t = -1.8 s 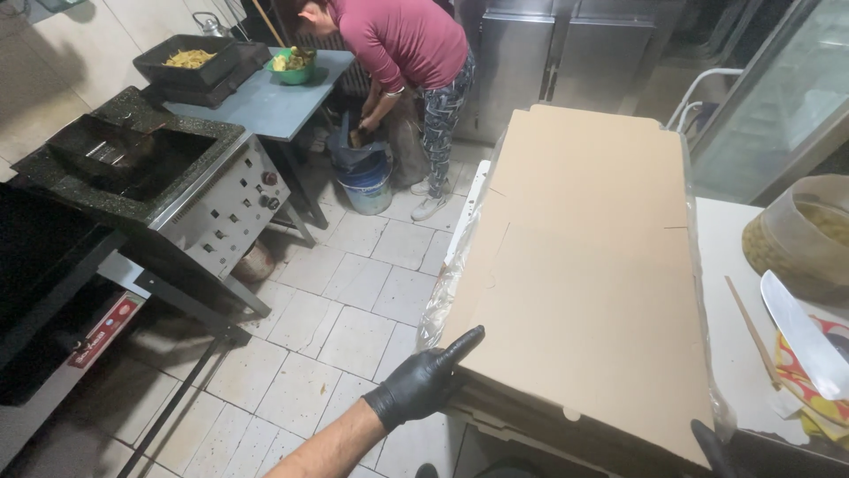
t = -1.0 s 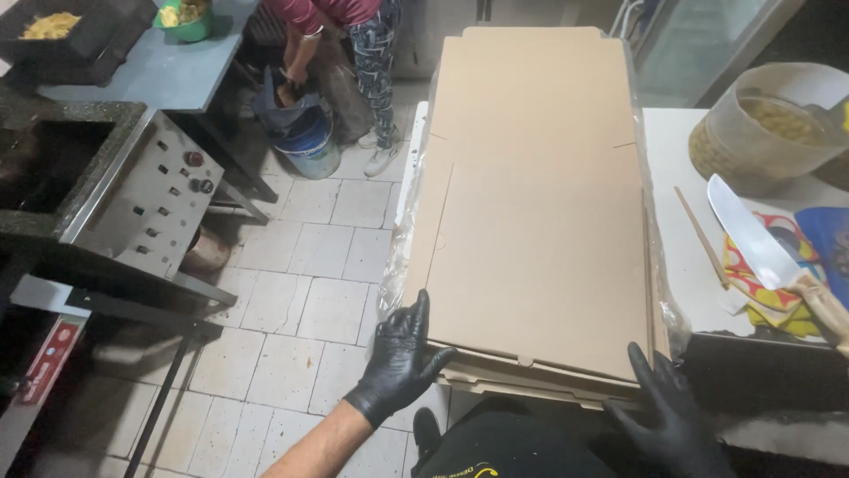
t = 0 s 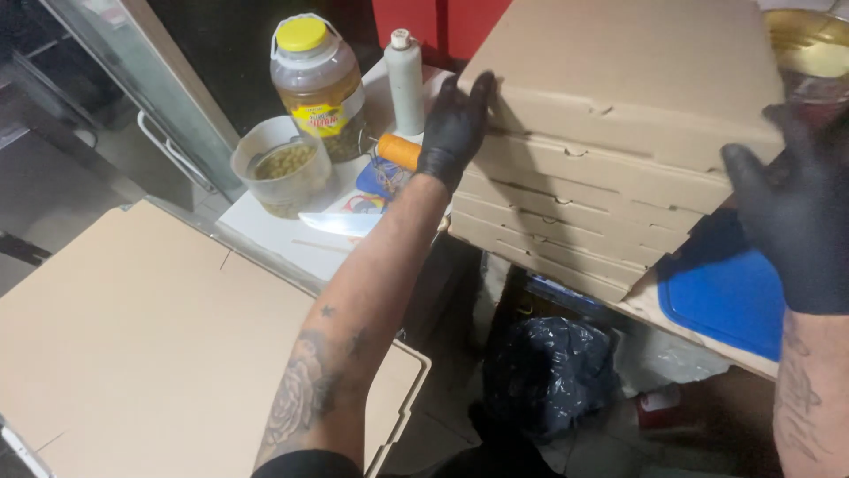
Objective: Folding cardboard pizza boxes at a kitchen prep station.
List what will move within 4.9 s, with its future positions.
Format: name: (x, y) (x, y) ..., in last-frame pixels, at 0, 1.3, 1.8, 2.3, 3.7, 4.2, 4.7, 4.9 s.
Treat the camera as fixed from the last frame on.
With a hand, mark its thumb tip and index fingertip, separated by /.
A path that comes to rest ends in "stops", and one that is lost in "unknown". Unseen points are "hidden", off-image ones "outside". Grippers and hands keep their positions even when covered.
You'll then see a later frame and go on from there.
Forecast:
brown cardboard pizza box: (179, 358) (192, 390) (186, 392) (188, 394) (182, 375) (181, 378) (173, 380) (162, 386)
left hand: (475, 94)/(478, 66) outside outside outside (202, 405)/(113, 423) (197, 404)/(112, 426) (214, 423)/(126, 450) outside
right hand: (738, 146)/(775, 105) (326, 326)/(329, 296) (323, 309)/(319, 305) (321, 297)/(320, 295) (268, 356)/(269, 299) (258, 360)/(249, 298) (309, 393)/(294, 333) (309, 391)/(295, 332)

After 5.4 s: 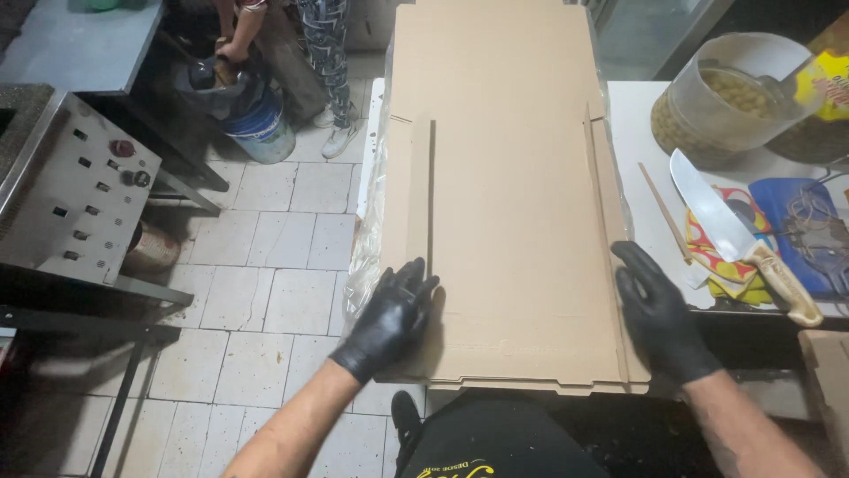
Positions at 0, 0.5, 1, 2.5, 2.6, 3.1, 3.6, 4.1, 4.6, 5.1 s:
brown cardboard pizza box: (504, 183) (498, 178) (497, 178) (498, 176) (498, 174) (497, 175) (494, 158) (489, 163) (487, 160) (489, 169)
left hand: (434, 317)/(436, 282) (387, 311)/(377, 316) (432, 324)/(434, 319) (458, 333)/(437, 322) (457, 327)/(441, 307) (476, 336)/(462, 327) (518, 325)/(535, 341) (518, 330)/(532, 339) (516, 328)/(530, 339) (429, 318)/(446, 326)
right hand: (618, 278)/(617, 246) (654, 347)/(627, 325) (598, 335)/(582, 310) (589, 333)/(593, 310) (588, 339)/(593, 310) (569, 352)/(570, 337) (534, 346)/(527, 328) (520, 346)/(522, 341) (519, 346)/(524, 330) (524, 345)/(537, 336)

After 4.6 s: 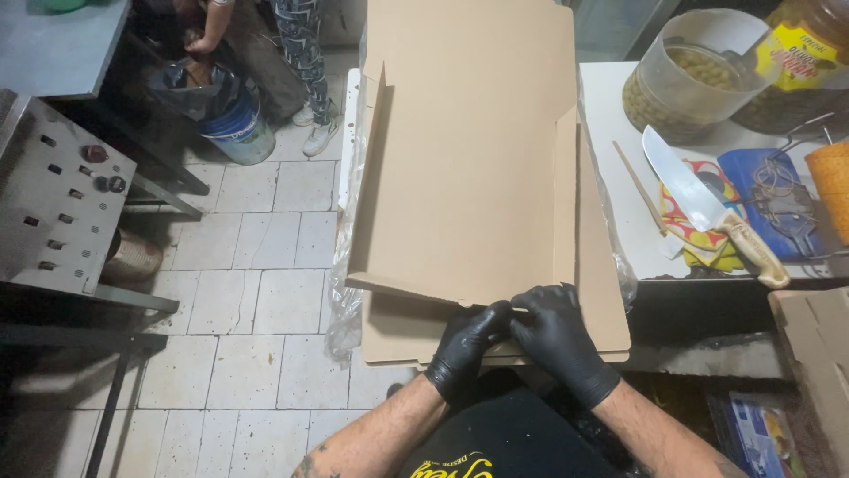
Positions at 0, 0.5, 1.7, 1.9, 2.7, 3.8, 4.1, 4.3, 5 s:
brown cardboard pizza box: (467, 139) (470, 148) (479, 156) (482, 157) (484, 160) (484, 165) (483, 189) (481, 185) (475, 196)
small round cardboard cutout: hidden hidden hidden hidden hidden (528, 315) (663, 204) (660, 190) (652, 217)
left hand: (503, 303)/(518, 314) (418, 299)/(435, 307) (421, 304)/(435, 303) (419, 305)/(436, 307) (424, 318)/(447, 336) (454, 349)/(464, 344) (463, 356)/(451, 333) (403, 228)/(375, 192) (400, 187)/(394, 203)
right hand: (508, 322)/(512, 306) (513, 321)/(525, 311) (425, 317)/(423, 317) (422, 320)/(417, 319) (474, 338)/(470, 329) (534, 318)/(526, 311) (657, 203)/(660, 201) (650, 181)/(660, 174) (578, 185)/(572, 166)

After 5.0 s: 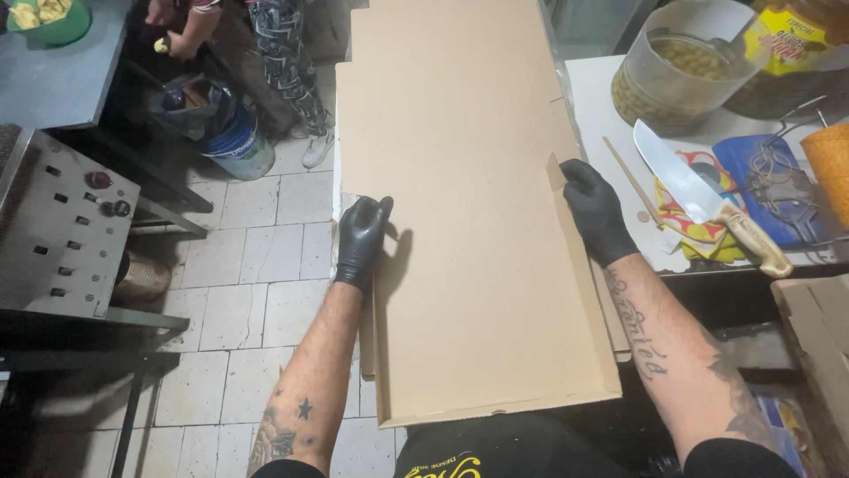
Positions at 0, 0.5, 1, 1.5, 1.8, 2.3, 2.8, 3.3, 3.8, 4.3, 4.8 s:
brown cardboard pizza box: (464, 206) (465, 204) (466, 202) (476, 206) (473, 206) (484, 206) (476, 209) (474, 198) stops
left hand: (390, 202)/(384, 217) (392, 210)/(386, 222) (369, 169)/(348, 173) (386, 153)/(353, 151) (382, 153)/(360, 158) (380, 140)/(360, 128) (415, 142)/(383, 129) (406, 124)/(386, 97) (409, 112)/(391, 109) (417, 96)/(384, 66) (422, 98)/(384, 65)
right hand: (567, 189)/(561, 169) (553, 180)/(543, 175) (555, 146)/(560, 148) (559, 139)/(579, 152) (560, 137)/(576, 147) (561, 110)/(565, 116) (504, 157)/(534, 101) (514, 112)/(525, 105) (515, 108)/(524, 90) (509, 98)/(520, 78) (499, 101)/(509, 59)

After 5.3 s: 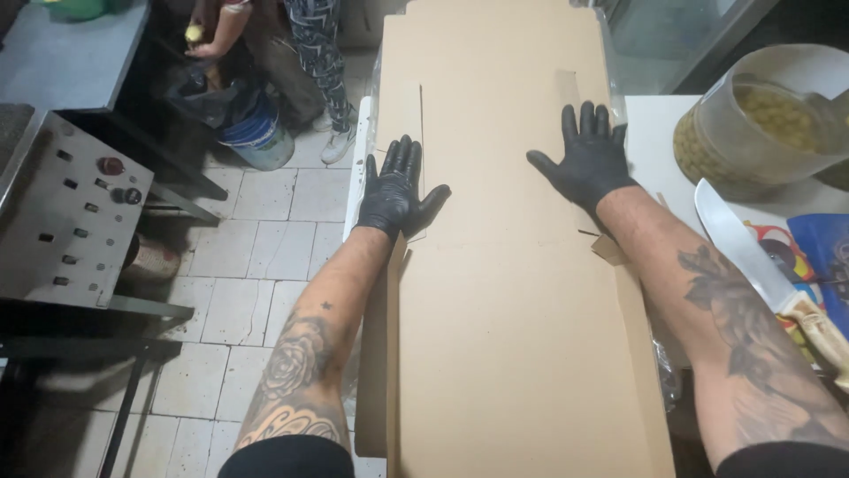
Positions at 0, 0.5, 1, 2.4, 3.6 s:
brown cardboard pizza box: (501, 252) (507, 252) (512, 222) (549, 340) (535, 309)
left hand: (447, 192)/(411, 144) (416, 192)/(401, 204) (415, 235)/(419, 230) (387, 369)/(394, 318) (406, 432)/(399, 389)
right hand: (533, 160)/(573, 107) (607, 230)/(615, 217) (623, 201)/(622, 204) (762, 323)/(777, 280) (651, 427)/(682, 377)

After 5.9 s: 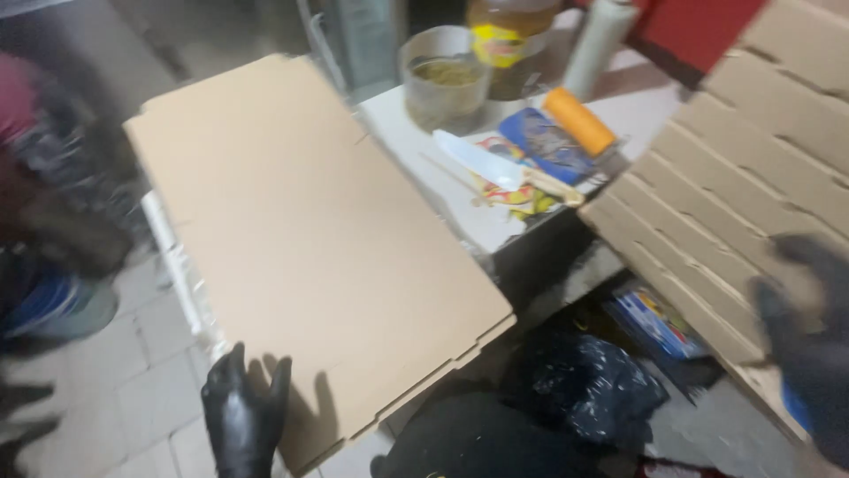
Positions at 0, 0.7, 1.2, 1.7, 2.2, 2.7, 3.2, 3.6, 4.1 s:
brown cardboard pizza box: (312, 246) (317, 240) (317, 231) (326, 226) (319, 231) (312, 236) stops
left hand: (290, 359)/(246, 344) (266, 357)/(246, 370) (237, 342)/(224, 340) (301, 325)/(258, 309) (283, 302)/(249, 281) (276, 264)/(239, 249) (291, 259)/(226, 238) (290, 261)/(224, 239) (335, 326)/(262, 295)
right hand: (673, 324)/(673, 285) (447, 242)/(448, 237) (434, 218)/(432, 210) (425, 223)/(432, 199) (408, 220)/(425, 209) (376, 283)/(391, 214) (352, 232)/(363, 176) (369, 268)/(381, 209) (375, 277)/(387, 222)

